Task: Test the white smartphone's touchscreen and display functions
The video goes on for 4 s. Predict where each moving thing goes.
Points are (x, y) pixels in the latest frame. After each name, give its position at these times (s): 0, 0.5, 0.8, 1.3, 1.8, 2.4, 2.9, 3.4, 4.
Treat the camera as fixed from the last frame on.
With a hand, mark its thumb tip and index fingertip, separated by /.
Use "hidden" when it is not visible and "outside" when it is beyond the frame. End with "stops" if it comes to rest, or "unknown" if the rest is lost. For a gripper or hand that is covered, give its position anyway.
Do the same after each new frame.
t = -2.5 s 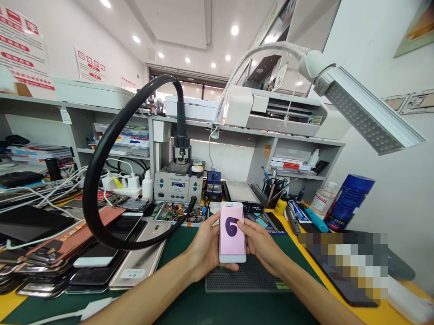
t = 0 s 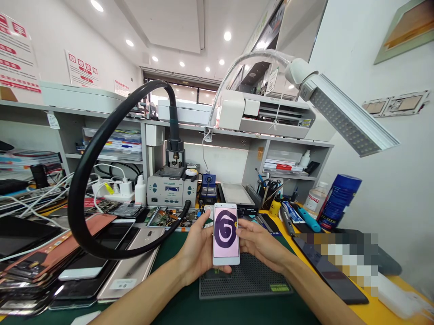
white smartphone: (226, 234) (226, 234) (227, 234) (231, 236) (236, 243) (231, 238) (221, 225) (220, 228) (224, 230)
left hand: (212, 211)/(235, 228) (212, 211)/(237, 227) (214, 212)/(239, 224) (219, 217)/(245, 226) (223, 220)/(248, 232) (217, 215)/(242, 227) (207, 206)/(232, 219) (210, 206)/(231, 221) (211, 209)/(232, 222)
right hand: (235, 228)/(225, 224) (230, 253)/(224, 223) (224, 253)/(224, 222) (223, 237)/(225, 225) (236, 217)/(235, 233) (241, 212)/(243, 227) (247, 222)/(244, 217) (232, 240)/(223, 226) (231, 253)/(224, 220)

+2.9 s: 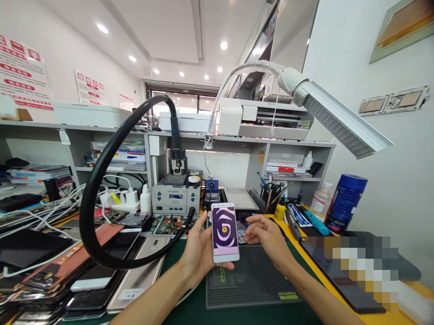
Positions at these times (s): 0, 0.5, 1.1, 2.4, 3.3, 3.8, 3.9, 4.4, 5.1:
white smartphone: (224, 232) (224, 234) (227, 237) (231, 242) stops
left hand: (209, 213)/(235, 225) (212, 213)/(235, 227) (214, 216)/(236, 228) (219, 221)/(241, 231) stops
right hand: (250, 228)/(247, 223) (236, 246)/(227, 232) (235, 260)/(227, 226) (239, 241)/(227, 229) (239, 247)/(227, 232) (236, 239)/(226, 230) (237, 235)/(226, 228) (239, 249)/(227, 231) (235, 253)/(227, 231)

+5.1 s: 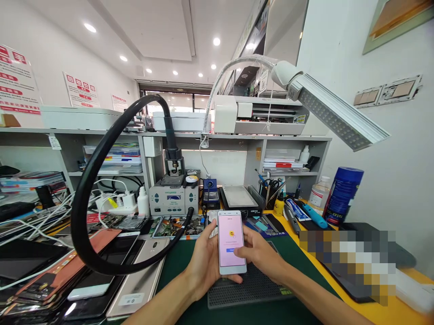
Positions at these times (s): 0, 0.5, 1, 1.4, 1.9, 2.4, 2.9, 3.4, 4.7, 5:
right hand: (235, 251)/(226, 230) (238, 253)/(228, 231) (232, 239)/(226, 231) (230, 236)/(226, 231) (231, 231)/(227, 234) (232, 232)/(226, 234) (231, 235)/(227, 234) (230, 242)/(227, 232) (237, 225)/(228, 232) (237, 225)/(227, 231)

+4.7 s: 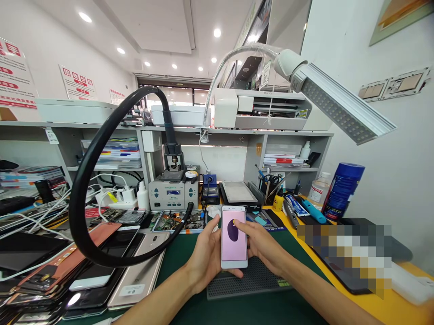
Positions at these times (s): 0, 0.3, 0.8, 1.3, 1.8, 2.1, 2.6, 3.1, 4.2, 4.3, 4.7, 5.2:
left hand: (220, 218)/(245, 225) (219, 217)/(244, 224) (217, 215)/(243, 225) (216, 214)/(242, 226) (218, 217)/(244, 228) (220, 219)/(244, 229) (224, 220)/(246, 225) (224, 220)/(248, 227) (213, 213)/(240, 223) stops
right hand: (237, 219)/(227, 227) (236, 219)/(226, 226) (234, 224)/(225, 223) (234, 241)/(227, 226) (232, 249)/(227, 230) (230, 249)/(228, 235) (228, 233)/(228, 233) (235, 221)/(228, 229) (236, 223)/(228, 225) (236, 226)/(227, 224) (239, 249)/(228, 225) (233, 254)/(228, 225)

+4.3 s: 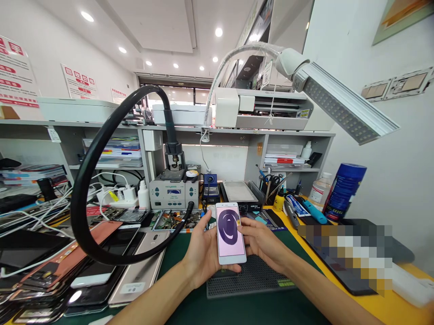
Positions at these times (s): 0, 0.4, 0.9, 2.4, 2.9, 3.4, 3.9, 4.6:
white smartphone: (230, 233) (230, 234) (231, 234) (238, 238) (236, 236) (233, 235) (229, 231) (229, 231)
left hand: (214, 212)/(241, 223) (213, 212)/(240, 225) (215, 214)/(242, 226) (223, 218)/(248, 227) (220, 215)/(246, 226) (216, 214)/(243, 225) (211, 210)/(238, 220) (211, 209)/(238, 220)
right hand: (236, 225)/(228, 224) (239, 249)/(229, 224) (233, 254)/(228, 225) (242, 213)/(232, 226) (244, 211)/(231, 222) (241, 215)/(231, 225) (236, 236)/(228, 222) (237, 255)/(227, 222)

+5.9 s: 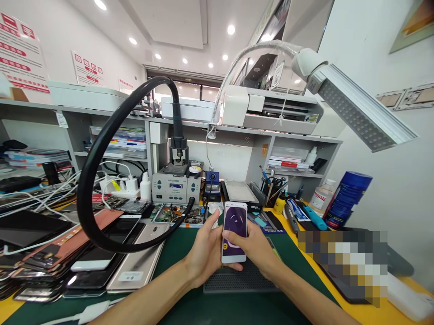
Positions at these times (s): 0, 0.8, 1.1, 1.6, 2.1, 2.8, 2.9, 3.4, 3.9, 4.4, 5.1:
white smartphone: (235, 232) (240, 240) (238, 237) (235, 235) (234, 235) (231, 233) (231, 233) (229, 230) stops
left hand: (220, 213)/(246, 226) (227, 218)/(253, 235) (222, 213)/(250, 228) (218, 211)/(245, 225) (219, 212)/(245, 226) (217, 211)/(241, 225) (218, 211)/(241, 224) (214, 209)/(236, 221) (219, 209)/(235, 219) (221, 211)/(237, 224) (218, 211)/(236, 222)
right hand: (226, 229)/(228, 224) (241, 215)/(239, 232) (244, 211)/(234, 227) (248, 208)/(235, 224) (240, 214)/(234, 227) (228, 249)/(229, 223) (228, 250)/(229, 223) (232, 258)/(226, 218) (246, 249)/(227, 214) (236, 260)/(225, 217) (236, 254)/(224, 219)

